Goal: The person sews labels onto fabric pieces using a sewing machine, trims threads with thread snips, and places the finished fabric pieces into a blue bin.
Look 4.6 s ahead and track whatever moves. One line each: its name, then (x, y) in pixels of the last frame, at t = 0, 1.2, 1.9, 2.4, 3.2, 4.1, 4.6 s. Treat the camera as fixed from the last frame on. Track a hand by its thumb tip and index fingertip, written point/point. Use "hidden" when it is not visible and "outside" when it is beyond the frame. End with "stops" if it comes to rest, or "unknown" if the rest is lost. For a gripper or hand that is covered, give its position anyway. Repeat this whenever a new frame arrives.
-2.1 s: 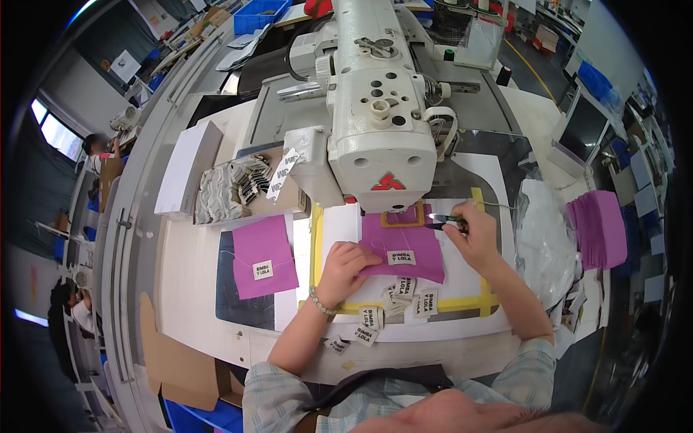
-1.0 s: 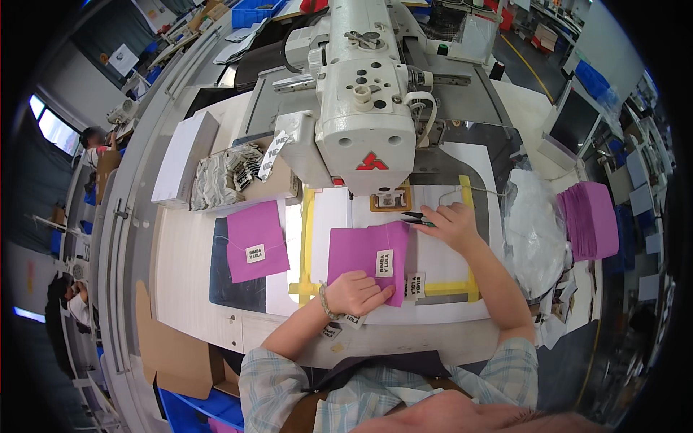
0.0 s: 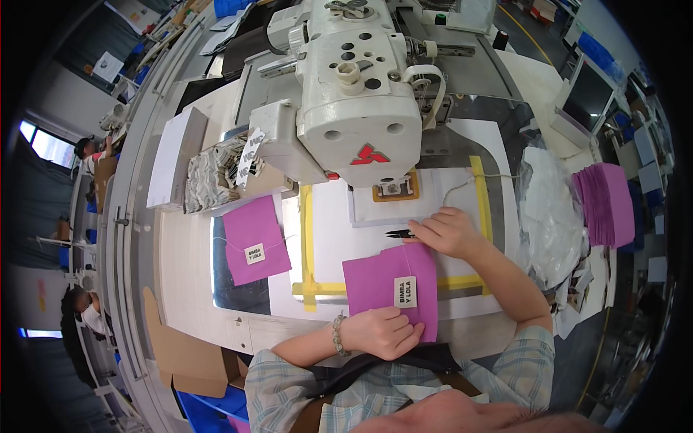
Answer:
pink fabric piece with sewn label: (391, 288) (392, 290) (379, 270) (269, 241) (250, 301) (242, 301) (242, 301)
black and green thread snips: (405, 234) (406, 230) (431, 202) (434, 201) (473, 220) stops
left hand: (402, 331)/(418, 323) (406, 331)/(420, 324) (351, 274)/(344, 276) (225, 256)/(224, 253) (239, 283)/(231, 271) (410, 253)/(410, 233) (407, 241)/(402, 234)
right hand: (411, 238)/(414, 225) (409, 234)/(415, 222) (426, 212)/(436, 198) (427, 208)/(439, 195) (466, 224)/(476, 215) (474, 220)/(477, 212) (472, 221)/(474, 215)

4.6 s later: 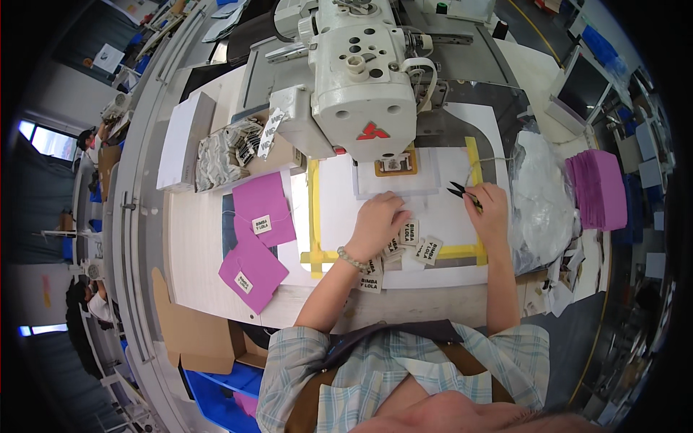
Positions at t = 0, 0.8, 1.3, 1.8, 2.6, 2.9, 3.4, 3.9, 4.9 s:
small white backing patch: hidden (412, 187) (417, 193) (407, 182) (397, 171) (396, 170) (396, 169) hidden hidden
left hand: (407, 215)/(402, 208) (396, 203)/(402, 198) (401, 222)/(414, 208) (398, 214)/(403, 194) (402, 214)/(406, 185) (402, 216)/(406, 182) (401, 214)/(411, 188) (415, 212)/(410, 173) (408, 186)/(407, 157)
right hand: (467, 197)/(469, 192) (420, 197)/(418, 194) (426, 201)/(420, 194) (419, 208)/(413, 193) (411, 213)/(410, 186) (410, 213)/(409, 189) (406, 214)/(405, 192) (406, 220)/(404, 190) (410, 216)/(413, 195)

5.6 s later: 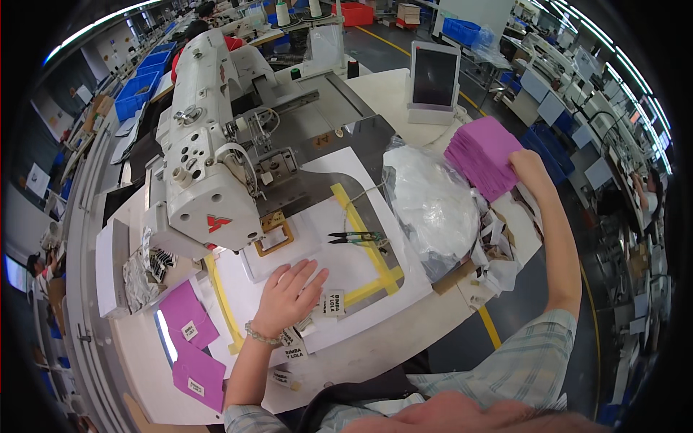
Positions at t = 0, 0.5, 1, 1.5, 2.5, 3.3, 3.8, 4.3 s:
plain pink fabric piece: (489, 152) (493, 146) (362, 186) (342, 203) (349, 236) (345, 226) (295, 232) (287, 239)
left hand: (315, 288)/(325, 271) (309, 300)/(318, 286) (345, 283)/(358, 264) (337, 229)/(340, 217) (321, 273)/(325, 254) (324, 274)/(326, 269) (283, 277)/(284, 267) (271, 274)/(271, 261)
right hand: (512, 165)/(514, 165) (515, 158)/(516, 156) (353, 195)/(362, 195) (367, 214)/(369, 208) (381, 259)/(363, 228) (385, 242)/(367, 209) (330, 228)/(312, 205) (333, 248)/(312, 242)

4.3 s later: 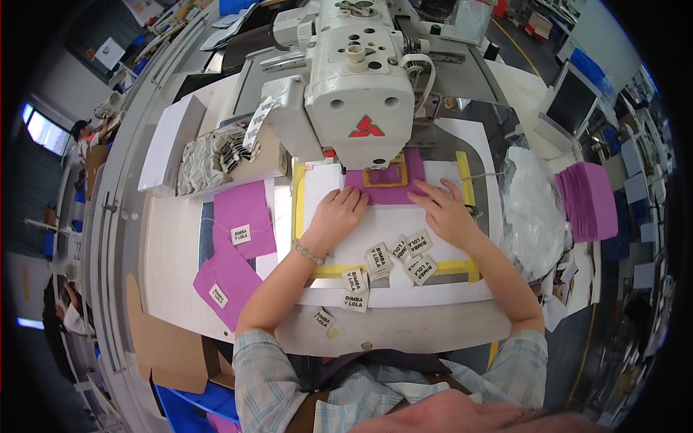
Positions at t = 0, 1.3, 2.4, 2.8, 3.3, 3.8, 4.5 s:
left hand: (355, 210)/(360, 196) (356, 221)/(349, 204) (352, 221)/(346, 212) (351, 221)/(345, 210) (352, 219)/(346, 207) (299, 234)/(284, 217) (242, 316)/(242, 307)
right hand: (428, 210)/(413, 195) (429, 211)/(425, 200) (435, 206)/(428, 200) (432, 208)/(426, 202) (434, 209)/(425, 199) stops

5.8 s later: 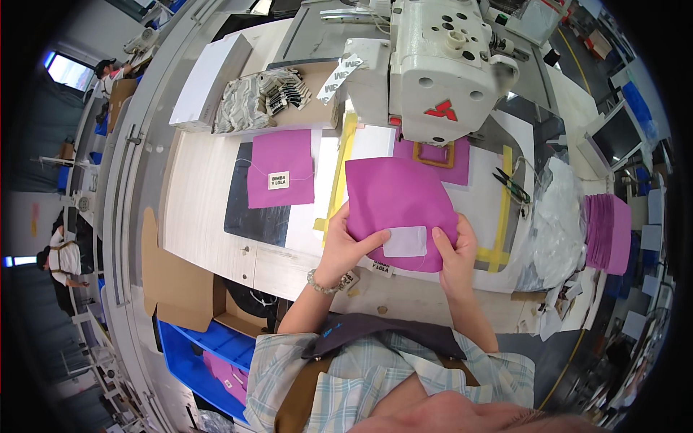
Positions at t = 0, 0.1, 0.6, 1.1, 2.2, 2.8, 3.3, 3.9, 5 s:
pink fabric piece with sewn label: (398, 212) (388, 200) (283, 165) stops
white BIMBA Y LOLA label: (453, 225) (453, 225) (453, 225) (442, 225) (432, 190) (429, 196) (427, 198) (432, 159) (426, 156)
left hand: (387, 230)/(376, 202) (369, 214)/(355, 190) (323, 193)/(313, 165) (430, 239)/(443, 210) (423, 202)/(429, 192) (420, 215)/(421, 205) (413, 205)/(417, 201) (421, 206)/(428, 191) (423, 196)/(427, 179)
right hand: (435, 228)/(436, 209) (440, 227)/(439, 210) (477, 223)/(475, 213) (447, 233)/(453, 220) (432, 201)/(437, 194) (433, 203)/(437, 198) (433, 204)/(434, 199) (442, 173)/(439, 167) (438, 180)/(431, 163)

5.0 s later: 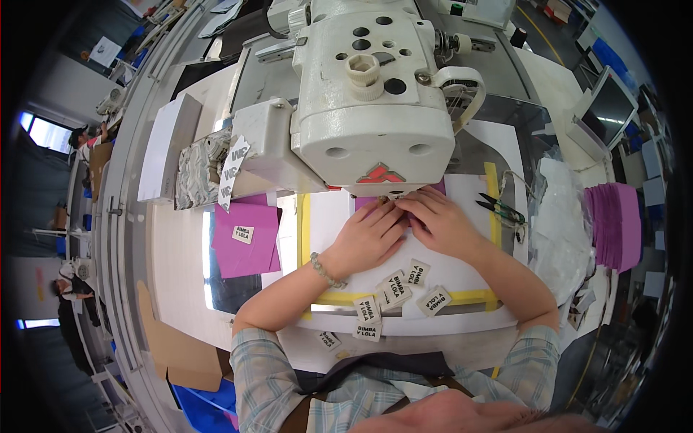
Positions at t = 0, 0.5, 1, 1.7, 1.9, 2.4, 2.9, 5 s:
left hand: (400, 240)/(401, 222) (398, 239)/(405, 213) (398, 239)/(404, 211) (398, 238)/(401, 204) (399, 238)/(401, 206) (391, 222)/(399, 208) (389, 224)/(401, 211) (387, 228)/(395, 215)
right hand: (414, 220)/(402, 203) (417, 219)/(409, 207) (415, 222)/(409, 208) (418, 220)/(411, 208) (419, 222)/(411, 209) (415, 203)/(413, 193) (415, 212)/(412, 208) (414, 209)/(406, 204)

